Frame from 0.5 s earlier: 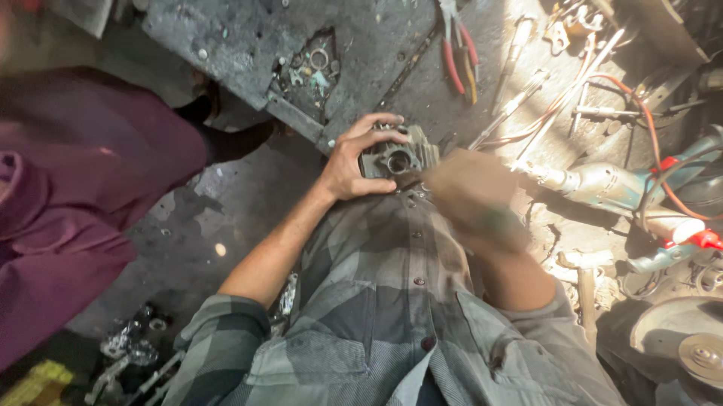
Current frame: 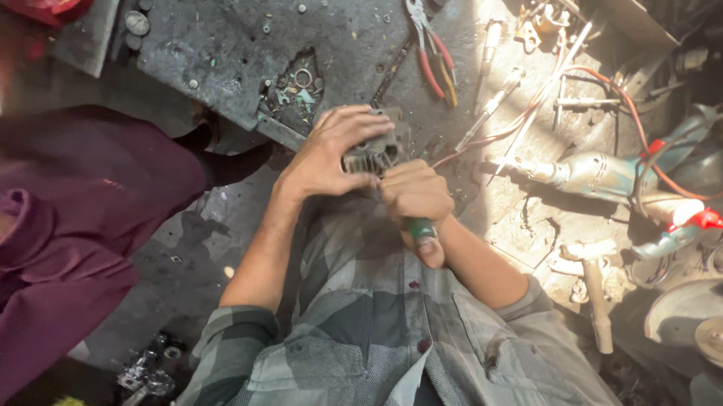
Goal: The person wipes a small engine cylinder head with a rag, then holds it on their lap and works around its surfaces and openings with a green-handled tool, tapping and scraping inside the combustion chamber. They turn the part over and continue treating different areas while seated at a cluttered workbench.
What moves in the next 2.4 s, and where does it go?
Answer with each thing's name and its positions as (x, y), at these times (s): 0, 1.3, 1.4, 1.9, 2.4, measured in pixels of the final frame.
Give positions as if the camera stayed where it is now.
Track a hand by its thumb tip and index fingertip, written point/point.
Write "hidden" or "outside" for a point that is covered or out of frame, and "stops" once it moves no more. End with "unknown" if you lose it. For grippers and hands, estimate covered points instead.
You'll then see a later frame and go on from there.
finned metal cylinder head: (375, 149) (402, 195) (411, 195) (414, 198) (421, 207)
green-handled screwdriver: (413, 217) (584, 257) (556, 255) (518, 235) (593, 293)
left hand: (374, 186)/(385, 127) (399, 214)/(400, 163) (408, 215)/(407, 162) (402, 214)/(405, 162) (413, 223)/(413, 167)
right hand: (428, 244)/(411, 223) (709, 358)/(634, 303) (696, 342)/(599, 271) (635, 339)/(566, 276) outside

